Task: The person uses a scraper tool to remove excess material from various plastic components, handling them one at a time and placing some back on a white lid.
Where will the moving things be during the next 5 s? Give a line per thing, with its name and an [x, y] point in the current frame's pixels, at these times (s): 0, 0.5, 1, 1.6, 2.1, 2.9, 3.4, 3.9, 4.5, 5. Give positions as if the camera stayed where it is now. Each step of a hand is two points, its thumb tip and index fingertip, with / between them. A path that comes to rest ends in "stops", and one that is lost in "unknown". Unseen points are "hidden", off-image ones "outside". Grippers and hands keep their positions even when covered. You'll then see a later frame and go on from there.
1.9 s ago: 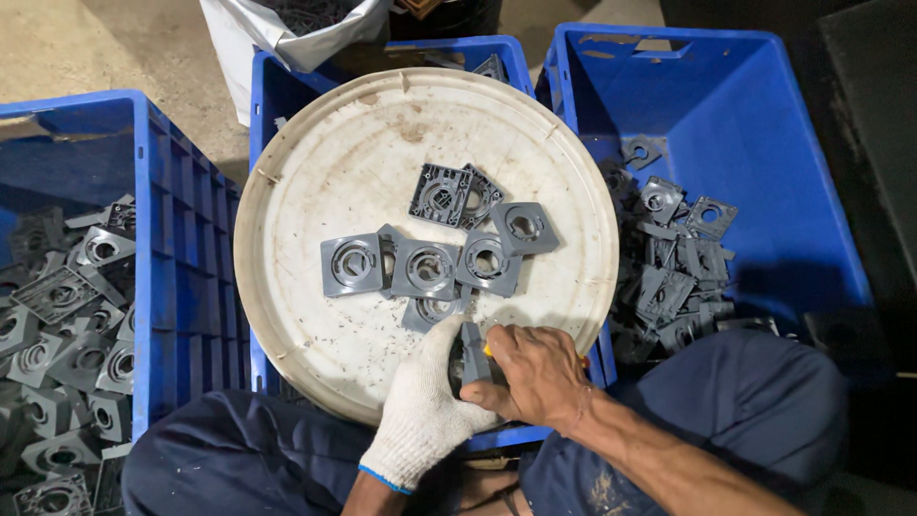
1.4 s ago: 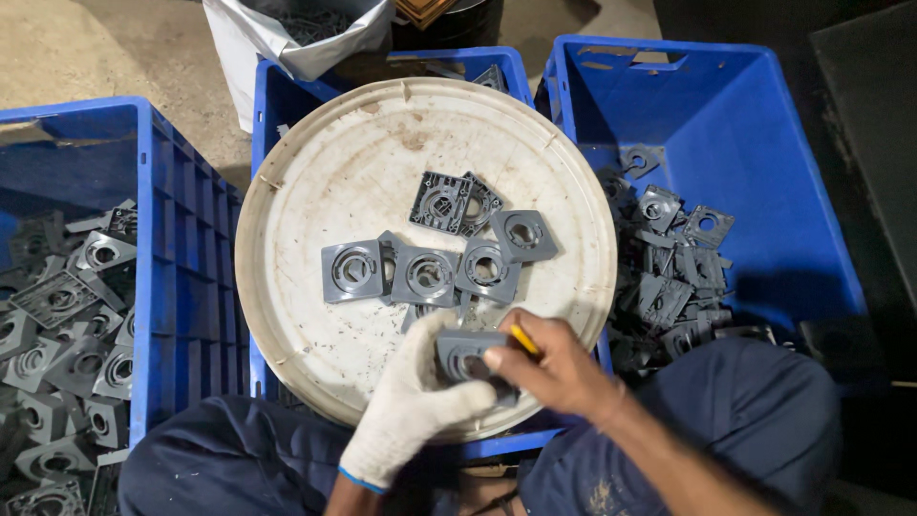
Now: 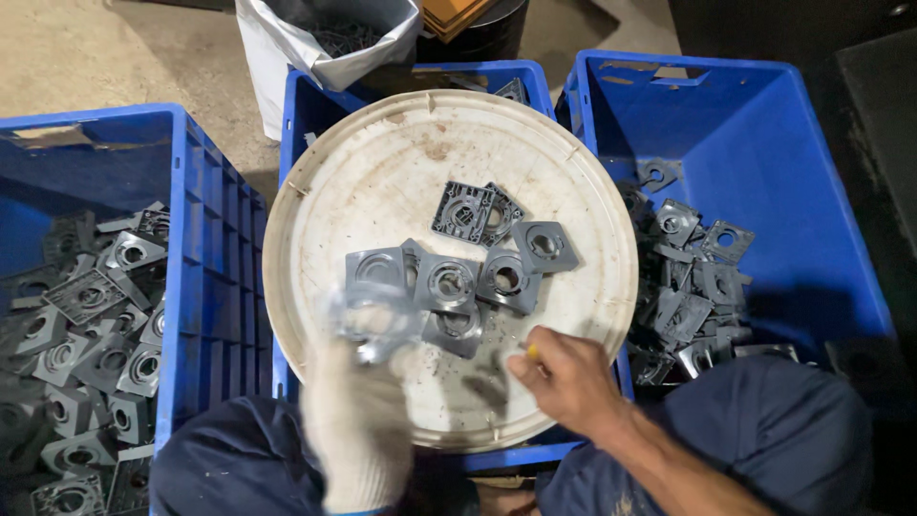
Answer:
yellow-handled scraper knife: [533, 351] [536, 338] [527, 333] [509, 357] [507, 378] [508, 360] [509, 362] [519, 364] [539, 379] [517, 345]
gray square plastic part with hole: [377, 271] [394, 274] [409, 308] [495, 371] [487, 363] [494, 368] [498, 370] [489, 352] [452, 364] [488, 372]
left hand: [348, 332]/[372, 299] [400, 308]/[378, 223] [433, 339]/[405, 264] [503, 402]/[486, 321] [497, 392]/[479, 319] [504, 399]/[484, 325] [504, 394]/[480, 325] [505, 381]/[475, 303] [456, 378]/[444, 307] [531, 440]/[492, 325]
right hand: [512, 359]/[533, 364] [520, 344]/[534, 339] [520, 343]/[521, 330] [483, 419]/[514, 352] [480, 398]/[519, 382] [479, 403]/[519, 363] [483, 404]/[523, 371] [488, 388]/[520, 374] [519, 389]/[512, 355] [525, 348]/[516, 342]

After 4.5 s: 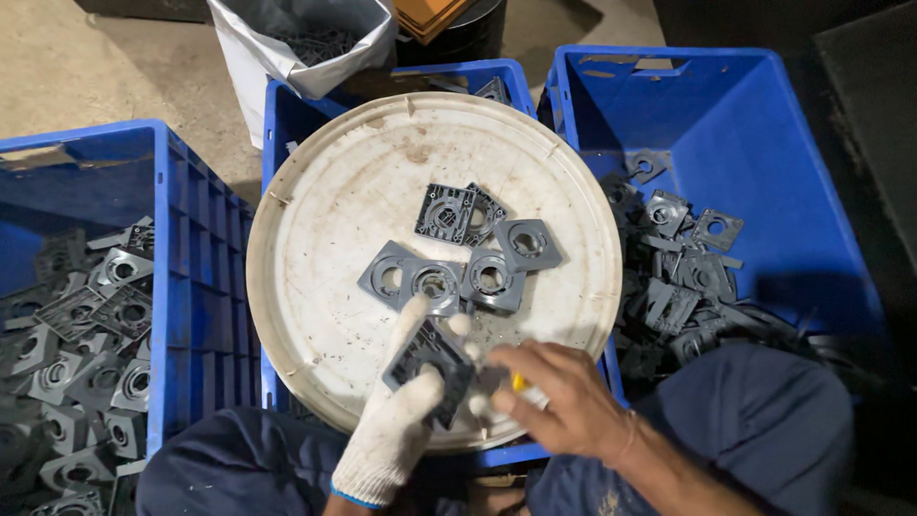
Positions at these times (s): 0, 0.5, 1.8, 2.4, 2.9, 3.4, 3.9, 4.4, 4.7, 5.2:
yellow-handled scraper knife: [519, 381] [498, 347] [490, 351] [520, 381] [512, 352] [483, 375] [486, 291] [461, 294] [505, 362] [500, 349]
gray square plastic part with hole: [430, 371] [467, 378] [464, 383] [463, 380] [441, 378] [442, 390] [39, 397] hidden hidden hidden
gray square plastic part with hole: [433, 285] [433, 285] [433, 285] [433, 285] [433, 285] [433, 285] [433, 285] [431, 306] [436, 370] [462, 363]
left hand: [432, 385]/[424, 313] [512, 444]/[472, 329] [502, 468]/[476, 331] [497, 443]/[453, 322] [417, 347]/[420, 324] [423, 355]/[423, 340] [156, 373]/[233, 322] [411, 340]/[378, 302] [410, 354]/[439, 329] [489, 391]/[457, 316]
right hand: [499, 393]/[492, 359] [505, 351]/[498, 344] [494, 357]/[492, 347] [488, 398]/[484, 399] [501, 368]/[504, 335] [457, 439]/[491, 371] [460, 295]/[470, 276] [424, 312]/[439, 286] [472, 369]/[461, 354] [478, 389]/[496, 338]

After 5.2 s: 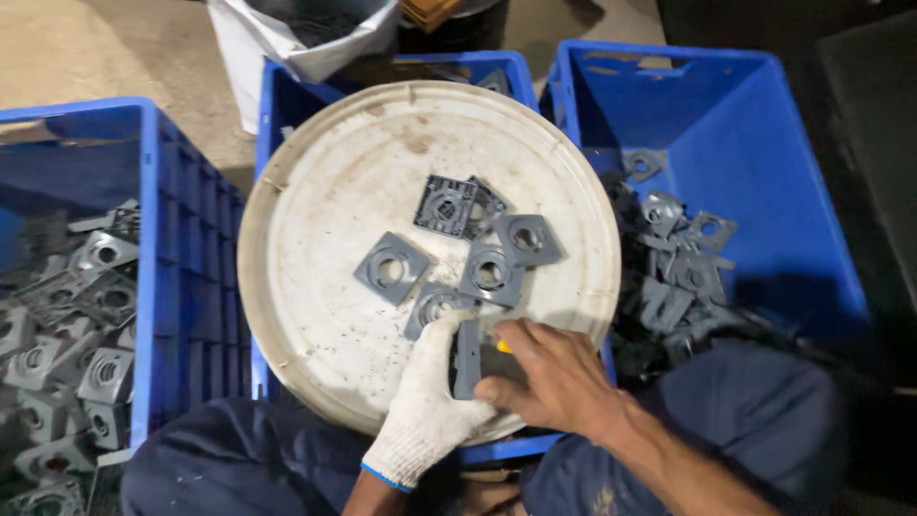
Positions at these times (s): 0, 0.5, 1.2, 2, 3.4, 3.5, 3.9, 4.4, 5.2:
yellow-handled scraper knife: [504, 345] [493, 374] [497, 344] [490, 367] [511, 404] [506, 409] [536, 365] [508, 345] [495, 377]
gray square plastic part with hole: [466, 358] [471, 361] [465, 369] [464, 377] [455, 360] [456, 370] [491, 378] [463, 360] [467, 359]
left hand: [492, 387]/[463, 311] [488, 395]/[465, 315] [509, 442]/[467, 322] [508, 449]/[466, 329] [490, 414]/[459, 315] [456, 355]/[454, 322] [519, 424]/[466, 314] [501, 399]/[463, 312] [496, 393]/[458, 313]
right hand: [482, 384]/[500, 333] [460, 405]/[502, 370] [504, 346]/[499, 338] [498, 373]/[494, 364] [501, 427]/[492, 407] [478, 450]/[482, 391] [490, 377]/[497, 384] [499, 362]/[498, 333] [468, 394]/[509, 382]

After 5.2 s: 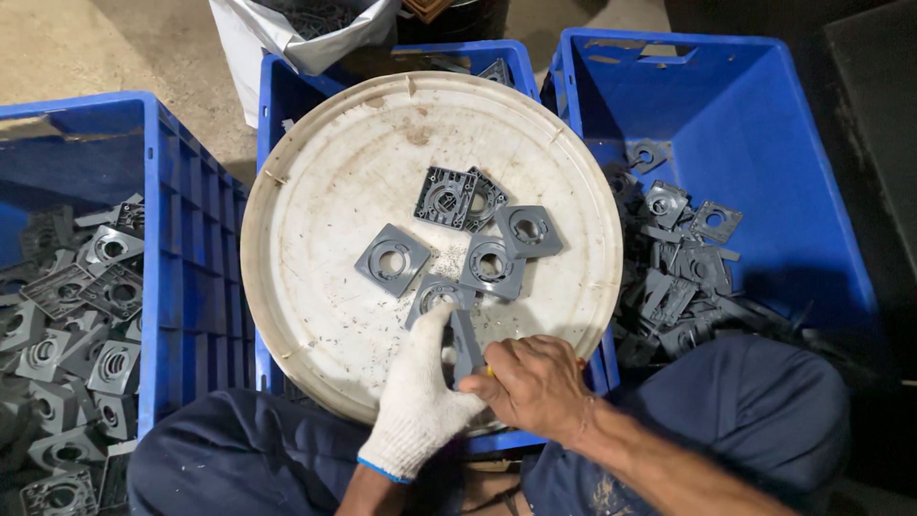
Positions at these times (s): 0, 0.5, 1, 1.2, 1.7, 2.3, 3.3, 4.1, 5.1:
yellow-handled scraper knife: [491, 370] [493, 348] [495, 349] [497, 350] [516, 350] [506, 331] [457, 329] [508, 300] [466, 402]
gray square plastic part with hole: [463, 351] [476, 358] [479, 358] [479, 358] [469, 346] [442, 345] outside hidden hidden
gray square plastic part with hole: [438, 301] [438, 301] [438, 301] [438, 301] [438, 301] [438, 301] [408, 317] [374, 380] [412, 369]
left hand: [491, 386]/[453, 306] [501, 400]/[468, 315] [501, 400]/[467, 314] [503, 394]/[466, 312] [500, 388]/[444, 295] [410, 332]/[421, 306] [244, 326]/[275, 301] [432, 397]/[454, 330] [486, 436]/[439, 313]
right hand: [464, 387]/[506, 375] [461, 400]/[499, 343] [469, 396]/[504, 348] [473, 398]/[509, 356] [482, 358]/[506, 362] [482, 367]/[511, 328] [435, 340]/[450, 313] [479, 319]/[479, 286] [475, 406]/[469, 391]

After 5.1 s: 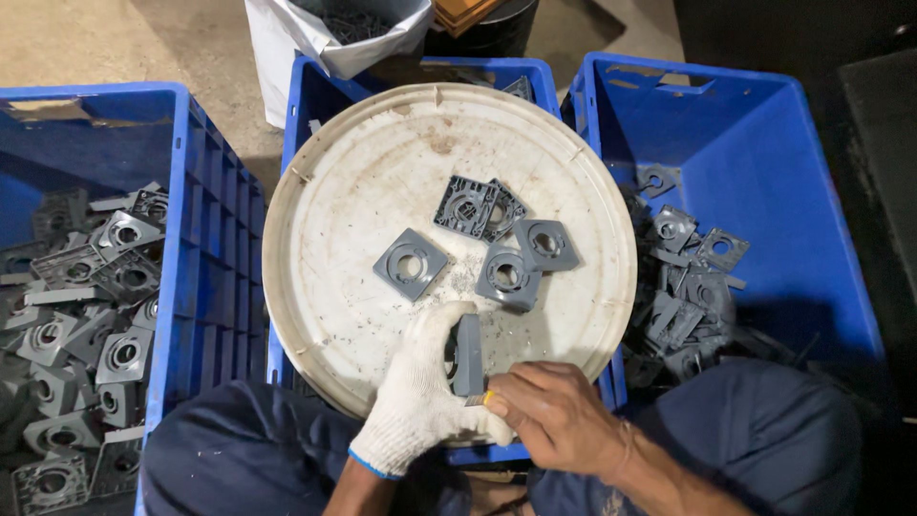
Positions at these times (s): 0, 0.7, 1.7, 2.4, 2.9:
yellow-handled scraper knife: [490, 398] [488, 393] [526, 396] [526, 337] [512, 351]
gray square plastic part with hole: [466, 355] [471, 357] [477, 361] [477, 347] [500, 362]
left hand: [509, 432]/[469, 309] [516, 441]/[483, 314] [464, 361]/[466, 307] [517, 394]/[475, 297] [518, 415]/[492, 318]
right hand: [500, 402]/[493, 388] [505, 394]/[492, 380] [496, 429]/[500, 388] [519, 351]/[514, 330] [482, 410]/[516, 342]

